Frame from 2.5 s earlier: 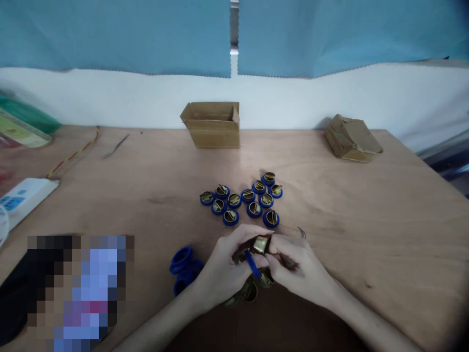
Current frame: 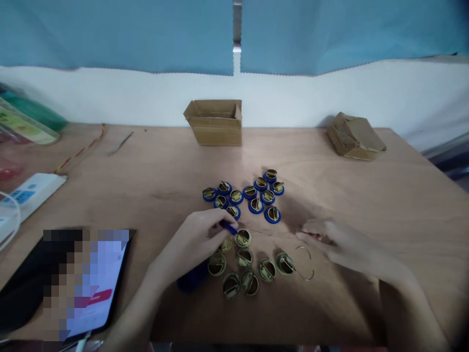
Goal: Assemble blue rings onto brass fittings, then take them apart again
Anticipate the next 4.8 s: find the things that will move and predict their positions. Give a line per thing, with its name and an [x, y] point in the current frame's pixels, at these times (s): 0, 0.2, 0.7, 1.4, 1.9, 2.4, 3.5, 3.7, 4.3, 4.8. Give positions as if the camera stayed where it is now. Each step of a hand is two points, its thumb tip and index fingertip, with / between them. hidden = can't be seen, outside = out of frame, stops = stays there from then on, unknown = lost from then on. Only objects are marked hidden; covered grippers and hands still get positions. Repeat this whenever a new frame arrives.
blue ring: [229, 228] [209, 241] [185, 258] hidden hidden hidden [186, 263] stops
brass fitting: [273, 212] [273, 212] [273, 212] [272, 213] [272, 216] [258, 233] [257, 244] [259, 247] [257, 242] [250, 232]
blue ring: [273, 215] [273, 215] [273, 215] [270, 216] [271, 219] [256, 229] [256, 237] [259, 241] [258, 245] [248, 238]
left hand: [229, 227]/[236, 229] [213, 239]/[215, 237] [193, 251]/[193, 249] [237, 244]/[250, 239] [239, 242]/[246, 245] [249, 237]/[255, 228] [258, 258]/[266, 231] [258, 257]/[267, 232] [254, 258]/[264, 235] [243, 244]/[252, 223]
right hand: [298, 236]/[316, 250] [293, 231]/[303, 245] [283, 226]/[281, 235] [272, 215]/[279, 221] [276, 215]/[279, 222] [270, 242]/[264, 240] [272, 248]/[265, 235] [273, 244]/[265, 237] [271, 244]/[264, 248] [273, 255]/[260, 249]

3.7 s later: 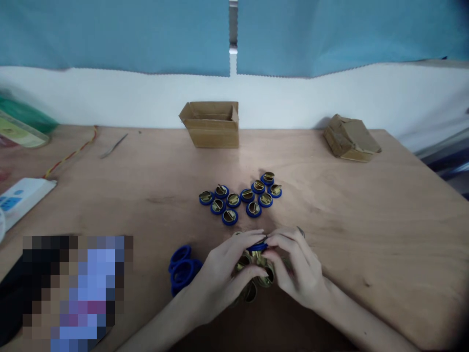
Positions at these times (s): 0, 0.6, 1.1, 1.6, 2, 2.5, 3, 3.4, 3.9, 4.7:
brass fitting: [257, 254] [256, 248] [248, 239] [257, 255] [276, 219] [258, 245] [254, 252] [255, 254] [256, 253] [209, 235]
blue ring: [257, 247] [256, 251] [246, 245] [251, 267] [234, 244] [245, 244] [266, 245] [266, 244] [264, 241] hidden
left hand: [257, 263]/[265, 237] [253, 263]/[262, 240] [241, 250]/[250, 229] [245, 259]/[247, 256] [239, 242]/[232, 237] [255, 248]/[260, 240] [256, 253]/[266, 244] [256, 255]/[266, 245] [260, 261]/[264, 249] [212, 238]/[210, 233]
right hand: [272, 249]/[264, 243] [269, 250]/[263, 254] [272, 261]/[258, 256] [265, 258]/[275, 265] [283, 223]/[291, 235] [270, 260]/[259, 258] [264, 263]/[254, 263] [258, 270]/[268, 275] [266, 266]/[281, 279] [287, 223]/[290, 234]

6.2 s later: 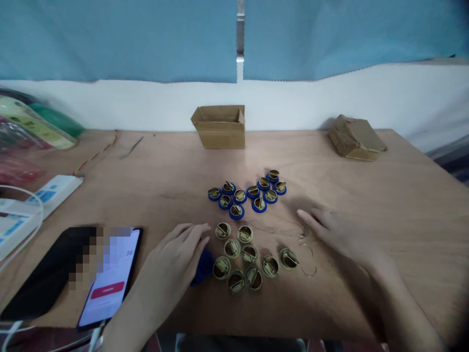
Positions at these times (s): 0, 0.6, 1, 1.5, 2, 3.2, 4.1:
brass fitting: [237, 210] [245, 212] [269, 226] [267, 230] [265, 229] [270, 232] [267, 222]
blue ring: [237, 213] [247, 215] [272, 225] [268, 222] [264, 222] [273, 232] [267, 227]
left hand: [203, 238]/[210, 235] [240, 208]/[241, 211] [264, 231]/[265, 232] [267, 235]/[270, 215] [268, 236]/[264, 225] [261, 235]/[273, 223] [251, 226]/[260, 223]

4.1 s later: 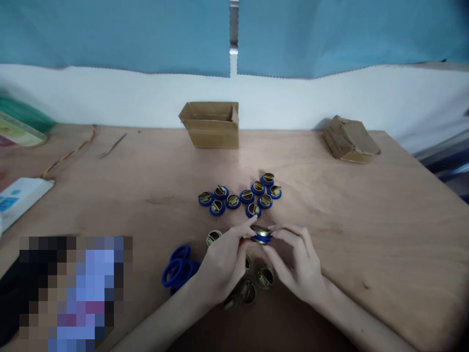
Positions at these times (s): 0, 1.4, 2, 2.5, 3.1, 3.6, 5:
blue ring: [262, 239] [264, 236] [267, 242] [268, 246] [264, 242] [255, 243] [260, 260]
left hand: [245, 237]/[255, 234] [256, 244]/[255, 236] [257, 247]/[259, 251] [260, 248]/[263, 249] [254, 241]/[253, 247] [255, 238]/[253, 231] [255, 254]/[268, 233]
right hand: [269, 245]/[271, 232] [272, 245]/[273, 226] [275, 244]/[275, 241] [275, 246]/[276, 244] [266, 249]/[273, 244] [273, 252]/[271, 244] [272, 240]/[265, 232]

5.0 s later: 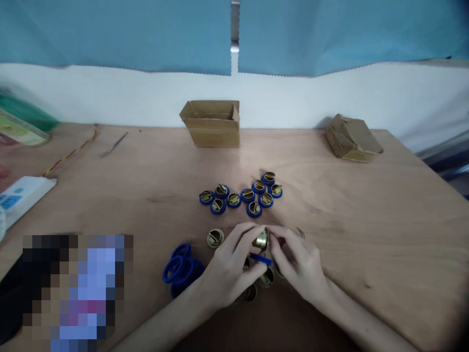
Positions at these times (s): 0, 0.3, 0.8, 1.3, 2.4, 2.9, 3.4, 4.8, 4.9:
brass fitting: [260, 240] [262, 241] [263, 241] [261, 233] [202, 229] [202, 231] stops
blue ring: [261, 259] [264, 259] [262, 257] [259, 253] [198, 236] [198, 236] [175, 259] [172, 264] [172, 264]
brass fitting: [254, 207] [254, 207] [254, 207] [254, 207] [254, 207] [254, 207] [254, 207] [245, 226] [240, 234]
blue ring: [254, 210] [254, 210] [254, 210] [254, 210] [254, 210] [254, 210] [254, 210] [245, 221] [239, 228]
left hand: [256, 252]/[270, 231] [261, 252]/[271, 234] [259, 252]/[270, 230] [255, 244]/[264, 223] [203, 232]/[208, 228] [208, 231]/[209, 238] [183, 245]/[192, 244] [240, 230]/[248, 221] [244, 235]/[255, 229]
right hand: [273, 239]/[266, 231] [271, 236]/[270, 240] [270, 235]/[272, 255] [275, 234]/[279, 258] [290, 234]/[291, 243] [289, 230]/[289, 238] [289, 227]/[286, 233] [268, 259]/[249, 235] [269, 269]/[243, 252]

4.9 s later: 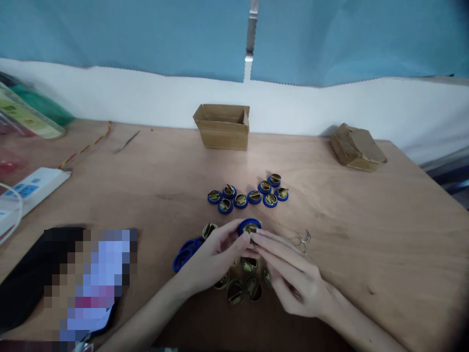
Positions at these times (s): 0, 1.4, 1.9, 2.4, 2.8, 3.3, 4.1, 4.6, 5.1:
brass fitting: [251, 233] [258, 252] [261, 255] [260, 242] [266, 247] [269, 244] [274, 239] [261, 246] [264, 253]
blue ring: [249, 227] [256, 241] [259, 246] [261, 247] [266, 256] [262, 256] [262, 247] [270, 243] [273, 246]
left hand: [255, 234]/[263, 229] [259, 259]/[267, 229] [262, 263]/[275, 240] [265, 261]/[269, 243] [263, 264]/[279, 239] [256, 249]/[256, 250] [270, 252]/[273, 236] [269, 258]/[267, 242] [270, 256]/[272, 251]
right hand: [277, 268]/[256, 248] [272, 252]/[264, 240] [274, 247]/[269, 244] [274, 251]/[273, 255] [285, 250]/[284, 240] [279, 240]/[284, 250] [275, 252]/[279, 257] [274, 255]/[271, 258] [273, 265]/[283, 279]

